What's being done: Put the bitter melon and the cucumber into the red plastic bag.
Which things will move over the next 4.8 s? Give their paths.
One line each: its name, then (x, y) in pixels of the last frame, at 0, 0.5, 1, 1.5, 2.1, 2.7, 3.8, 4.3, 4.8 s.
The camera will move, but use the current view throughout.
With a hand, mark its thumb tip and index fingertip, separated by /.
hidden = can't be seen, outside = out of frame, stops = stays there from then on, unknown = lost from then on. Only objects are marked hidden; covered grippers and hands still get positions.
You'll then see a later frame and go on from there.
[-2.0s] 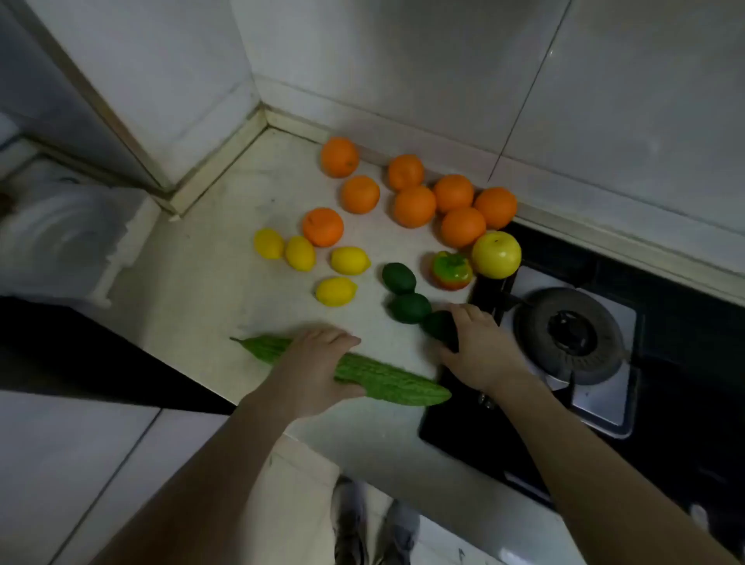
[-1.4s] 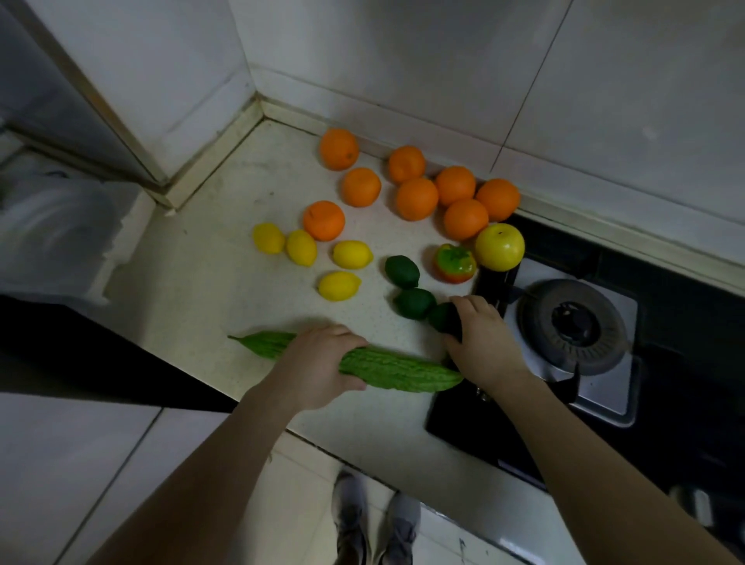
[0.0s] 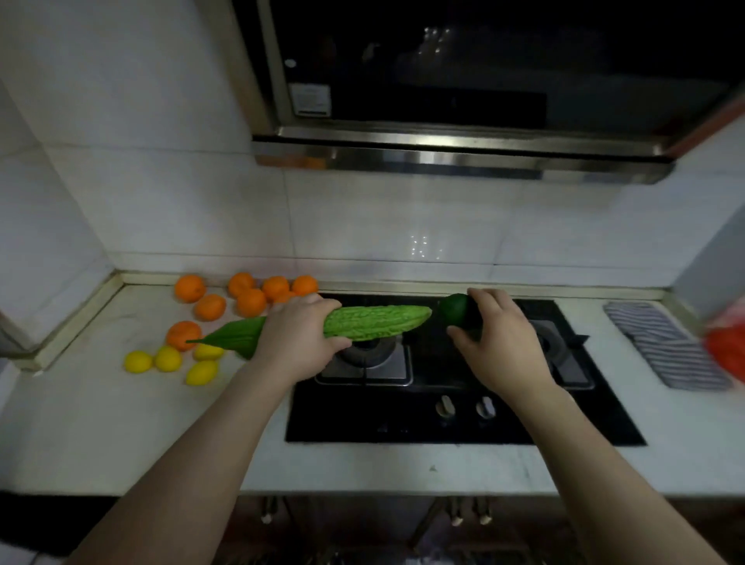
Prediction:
green bitter melon: (317, 327) (477, 334) (581, 317) (731, 334) outside outside outside outside outside
dark green lime: (459, 310) (671, 361) outside outside outside outside outside outside outside
left hand: (352, 343)/(342, 307) (519, 353)/(501, 308) (624, 339)/(612, 300) outside outside outside outside outside outside
right hand: (452, 327)/(470, 288) (655, 380)/(684, 340) outside outside outside outside outside outside outside

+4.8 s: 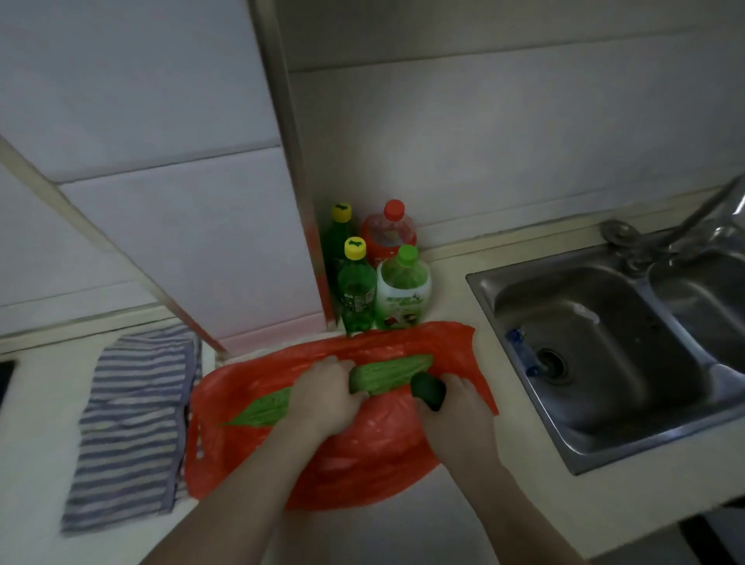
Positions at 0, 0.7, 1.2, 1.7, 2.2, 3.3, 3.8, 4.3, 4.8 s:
green bitter melon: (333, 389) (333, 363) (341, 363) (349, 372) (354, 375) (335, 366) stops
dark green lime: (428, 389) (425, 366) (428, 367) (437, 370) (443, 376) (427, 362) stops
left hand: (370, 391)/(358, 378) (360, 366)/(349, 335) (363, 367)/(355, 338) (372, 372)/(360, 350) (373, 378)/(365, 352) (355, 375)/(344, 344) (353, 383)/(342, 347) (338, 390)/(329, 347) (331, 469)/(322, 418)
right hand: (416, 395)/(435, 387) (414, 367)/(434, 359) (416, 369)/(436, 364) (423, 369)/(444, 368) (431, 377)/(450, 376) (414, 361)/(433, 356) (416, 376)/(437, 354) (416, 389)/(430, 358) (473, 465)/(467, 411)

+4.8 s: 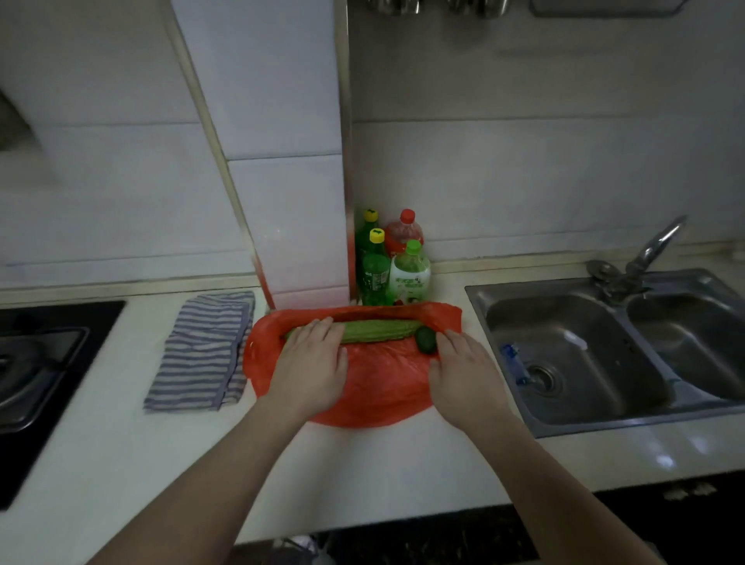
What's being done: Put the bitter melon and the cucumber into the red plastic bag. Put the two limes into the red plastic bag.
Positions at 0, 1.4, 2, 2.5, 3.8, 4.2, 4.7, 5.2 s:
left hand: (343, 347)/(341, 322) outside outside outside outside outside outside outside
right hand: (434, 355)/(437, 332) outside outside outside outside outside outside outside

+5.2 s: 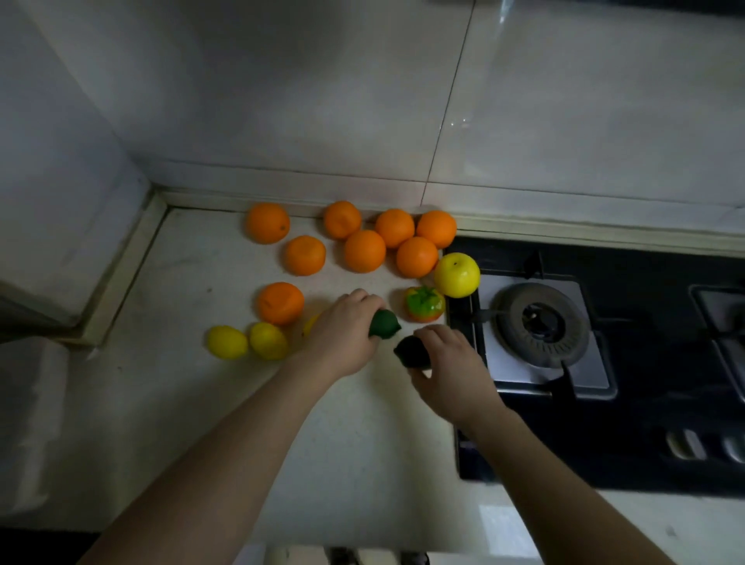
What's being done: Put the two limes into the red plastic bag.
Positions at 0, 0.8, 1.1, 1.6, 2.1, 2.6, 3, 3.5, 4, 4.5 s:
dark green lime: (382, 324) (587, 475) outside outside outside outside outside outside outside outside
dark green lime: (414, 352) outside outside outside outside outside outside outside outside outside
left hand: (378, 333)/(384, 307) (592, 517)/(590, 443) outside outside outside outside outside outside outside outside
right hand: (412, 369)/(414, 344) outside outside outside outside outside outside outside outside outside

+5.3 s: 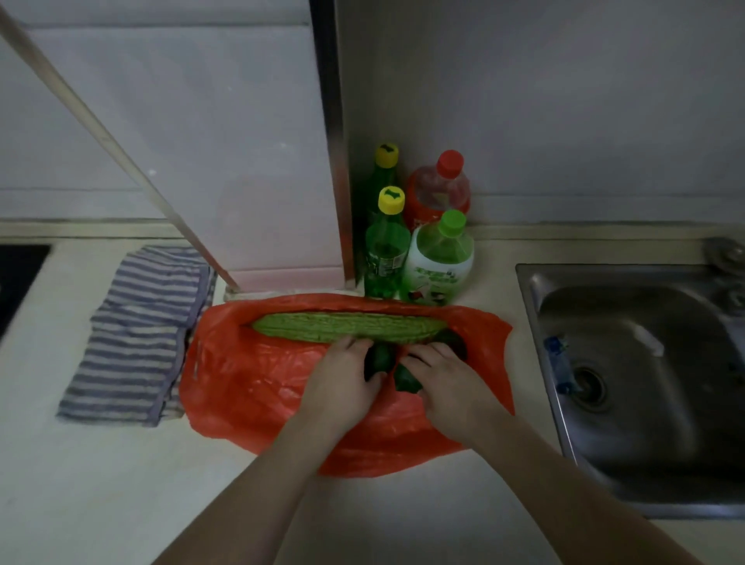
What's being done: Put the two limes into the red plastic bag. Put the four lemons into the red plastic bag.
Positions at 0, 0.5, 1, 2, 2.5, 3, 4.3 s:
left hand: (382, 373)/(375, 341) (386, 371)/(377, 343) (378, 365)/(374, 332) (167, 425)/(186, 372) outside outside unknown
right hand: (426, 386)/(398, 351) (427, 378)/(397, 345) (426, 378)/(414, 337) (330, 461)/(367, 390) outside outside unknown

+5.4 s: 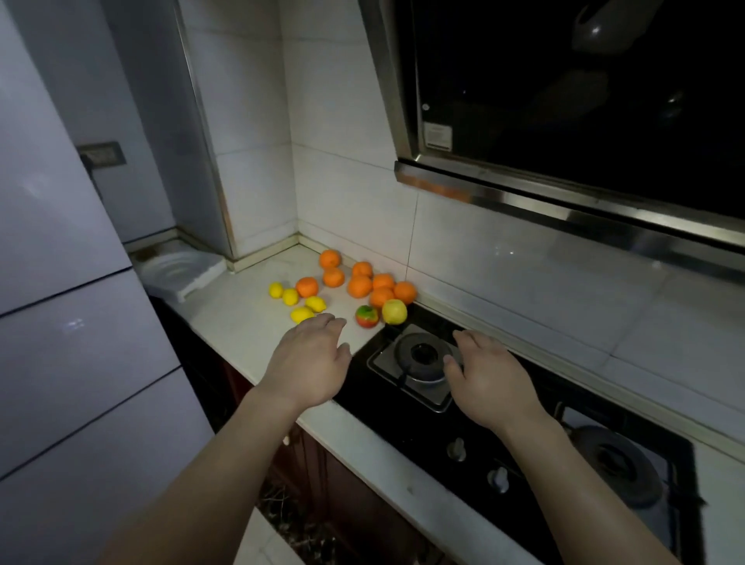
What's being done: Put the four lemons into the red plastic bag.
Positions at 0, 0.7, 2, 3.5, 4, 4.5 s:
yellow lemon: (290, 297) (290, 297) (291, 295) (284, 271) (266, 271) (275, 289)
yellow lemon: (315, 304) (315, 304) (314, 302) (321, 274) (306, 278) (312, 308)
left hand: (345, 342)/(341, 316) (225, 304)/(233, 287) (289, 289)/(292, 279) (279, 269)/(284, 253) (254, 271)/(263, 251) (252, 298)/(268, 271)
right hand: (448, 356)/(458, 331) (301, 316)/(316, 310) (308, 292)/(319, 288) (310, 269)/(320, 256) (288, 275)/(305, 258) (288, 306)/(308, 290)

